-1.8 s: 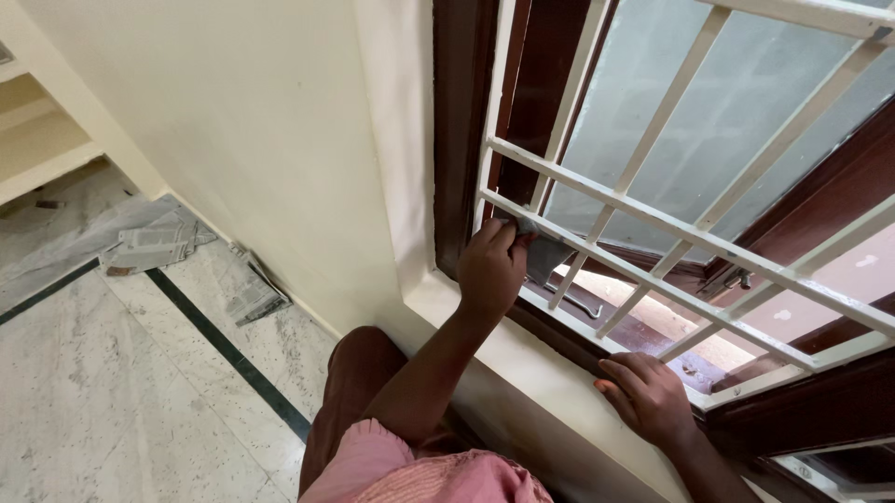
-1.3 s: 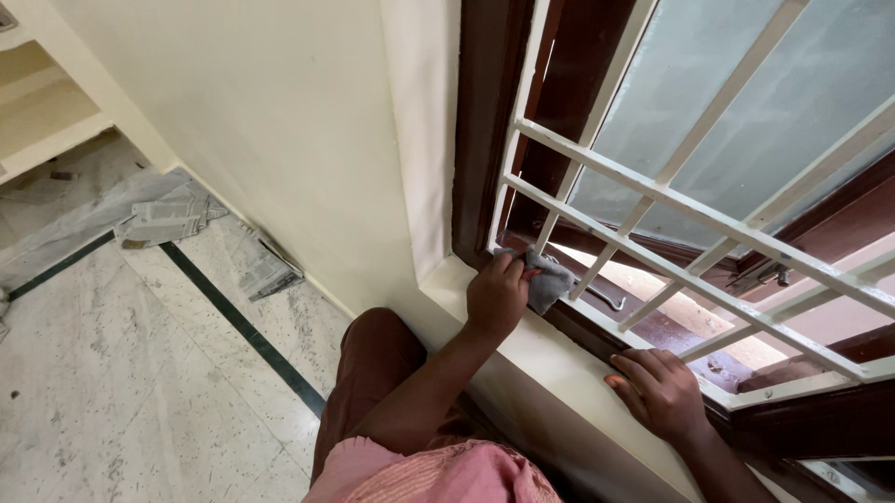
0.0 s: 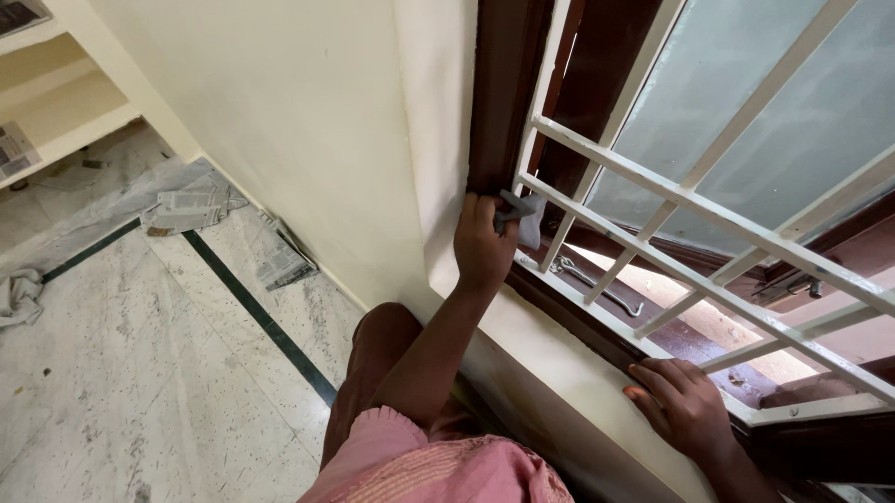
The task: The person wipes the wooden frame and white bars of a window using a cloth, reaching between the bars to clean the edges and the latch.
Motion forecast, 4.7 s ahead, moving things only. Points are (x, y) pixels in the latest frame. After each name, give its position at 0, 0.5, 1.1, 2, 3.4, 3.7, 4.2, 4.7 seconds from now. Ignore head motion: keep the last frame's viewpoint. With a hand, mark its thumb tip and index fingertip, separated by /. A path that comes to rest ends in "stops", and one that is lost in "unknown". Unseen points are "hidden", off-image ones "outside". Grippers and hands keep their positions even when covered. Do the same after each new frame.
grey cleaning cloth: (522, 217) (507, 260) (574, 240) (618, 280) (683, 331) (655, 337) (659, 344) (666, 366)
left hand: (511, 216)/(499, 208) (489, 262)/(479, 246) (568, 229)/(552, 222) (624, 270)/(617, 257) (683, 314)/(672, 295) (656, 337)/(644, 320) (645, 356)/(647, 331) (644, 363)/(635, 342)
right hand: (626, 391)/(635, 367) (628, 390)/(635, 371) (627, 389)/(635, 368) (628, 385)/(637, 367) (630, 394)/(654, 387) (646, 392)/(662, 381) (658, 376)/(682, 336) (713, 375)/(725, 367)

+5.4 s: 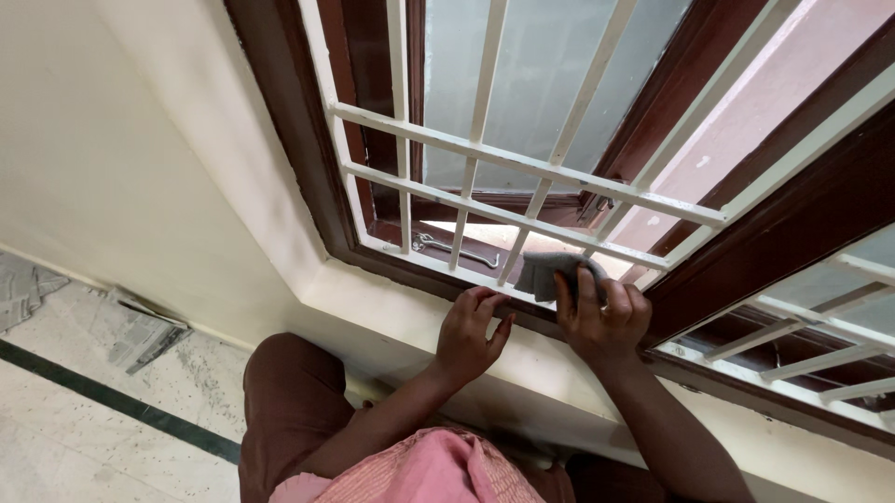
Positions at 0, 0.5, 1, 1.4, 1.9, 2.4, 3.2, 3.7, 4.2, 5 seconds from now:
grey cleaning cloth: (557, 274) (565, 283) (566, 277) (556, 265) (556, 271) (548, 293) (547, 292) (549, 291) (549, 293) (560, 289)
left hand: (510, 317)/(502, 297) (508, 323)/(504, 310) (505, 325)/(500, 315) (505, 330)/(500, 322) (505, 331)/(500, 323) (495, 325)/(500, 314) outside outside outside (461, 307)/(454, 298)
right hand: (559, 277)/(586, 270) (566, 287)/(589, 275) (560, 276)/(593, 269) (564, 255)/(581, 242) (563, 260)/(580, 249) (548, 293)/(574, 288) (544, 298)/(570, 291) (544, 297)/(571, 291) (545, 299)/(571, 292) (554, 298)/(579, 289)

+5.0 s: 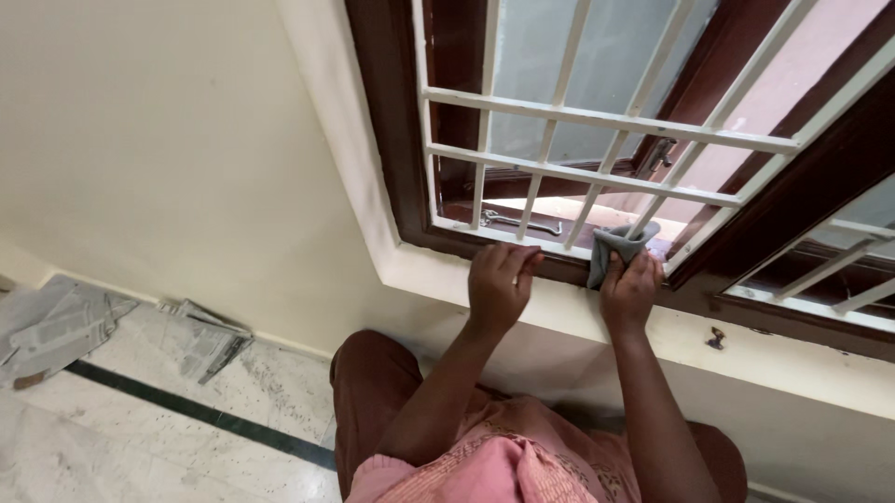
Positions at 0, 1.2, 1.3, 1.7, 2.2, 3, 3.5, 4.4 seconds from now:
grey cleaning cloth: (618, 247) (619, 238) (615, 245) (625, 258) (578, 199) (574, 246) (525, 192) (503, 241)
left hand: (541, 256)/(534, 249) (524, 265)/(519, 245) (523, 266)/(518, 246) (523, 266)/(518, 247) (522, 266)/(517, 248) (516, 263)/(511, 249) (497, 262)/(486, 244) (462, 249)/(450, 231)
right hand: (614, 256)/(636, 245) (622, 230)/(638, 223) (616, 235)/(633, 234) (632, 266)/(631, 257) (584, 189)/(582, 192) (586, 250)/(586, 246) (533, 185)/(533, 186) (515, 241)/(517, 231)

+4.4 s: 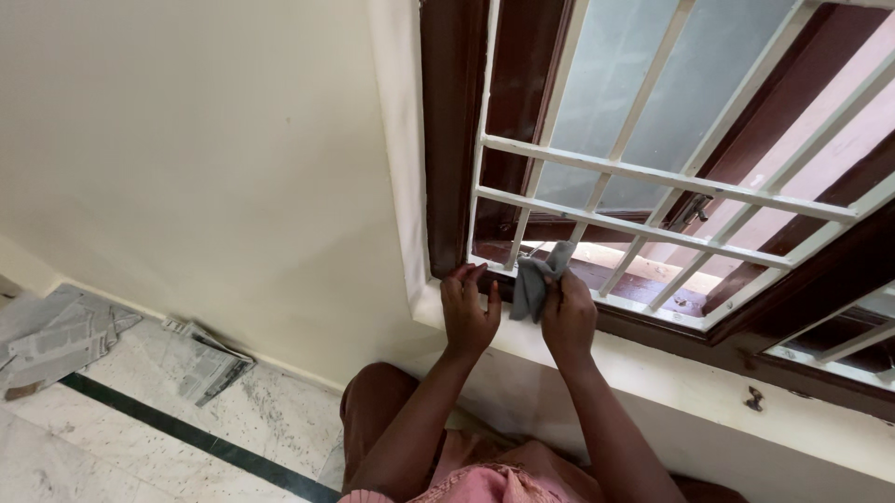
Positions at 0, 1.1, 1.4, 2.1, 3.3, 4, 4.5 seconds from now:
grey cleaning cloth: (540, 279) (507, 322) (558, 335) (555, 344) (557, 343) (512, 201) (446, 224)
left hand: (497, 285)/(486, 266) (484, 281)/(470, 265) (496, 288)/(494, 275) (536, 270)/(535, 263) (496, 275)/(500, 251) (470, 273)/(445, 257) (471, 283)/(442, 260)
right hand: (552, 280)/(554, 270) (526, 327)/(520, 306) (574, 336)/(578, 326) (574, 346)/(578, 330) (574, 343)/(580, 332) (504, 229)/(513, 228) (446, 252)/(436, 227)

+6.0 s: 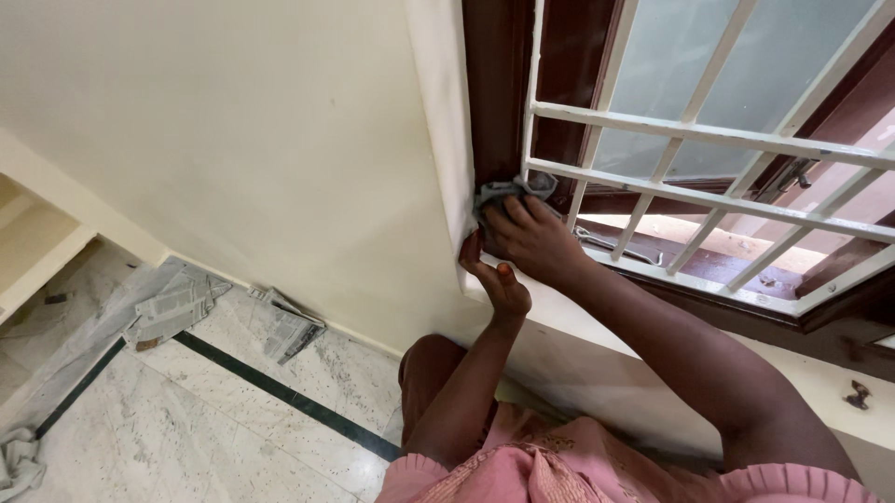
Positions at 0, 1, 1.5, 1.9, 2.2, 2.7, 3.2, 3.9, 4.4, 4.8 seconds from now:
grey cleaning cloth: (509, 196) (646, 283) (759, 322) (774, 332) (813, 345) outside outside outside outside (736, 162)
left hand: (501, 267)/(474, 235) (520, 256)/(516, 232) (558, 250)/(551, 248) (704, 293)/(701, 280) (721, 302)/(726, 278) (720, 300)/(724, 278) (719, 300)/(724, 281) (719, 302)/(724, 283) (715, 298)/(720, 282) (721, 307)/(722, 273)
right hand: (503, 241)/(489, 218) (638, 321)/(622, 302) (744, 352)/(724, 333) (761, 355)/(749, 339) (811, 367)/(798, 346) outside outside (869, 303)/outside (887, 275)/outside (690, 201)/(702, 160)

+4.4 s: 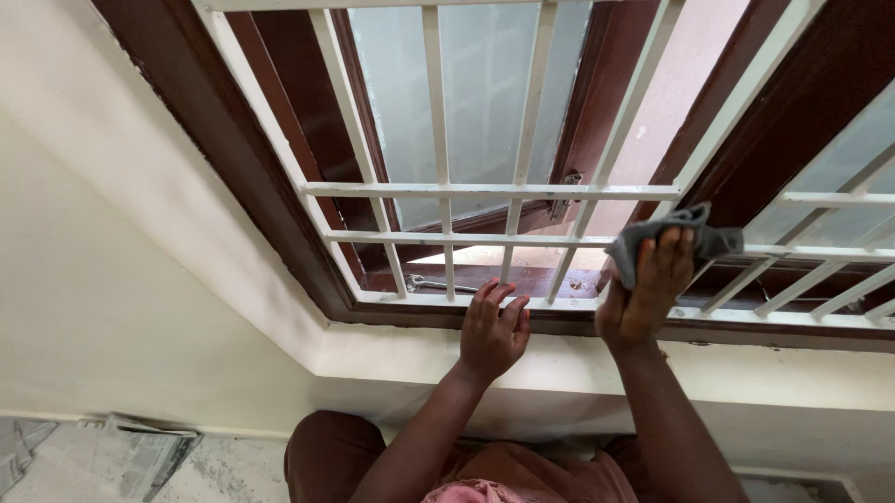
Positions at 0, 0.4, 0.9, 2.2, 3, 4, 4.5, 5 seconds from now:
grey cleaning cloth: (673, 240) (488, 204) (461, 209) (504, 244) (508, 242) (499, 338) (475, 347) (453, 347)
left hand: (525, 312)/(523, 297) (534, 318)/(524, 289) (533, 319)/(525, 290) (526, 314)/(520, 293) (524, 320)/(518, 303) (457, 344)/(437, 312) (454, 339)/(452, 330) (375, 326)/(410, 328)
right hand: (616, 267)/(640, 238) (467, 243)/(461, 208) (455, 239)/(441, 207) (490, 265)/(500, 241) (492, 260)/(507, 243) (522, 334)/(499, 321) (465, 396)/(479, 298) (493, 325)/(479, 312)

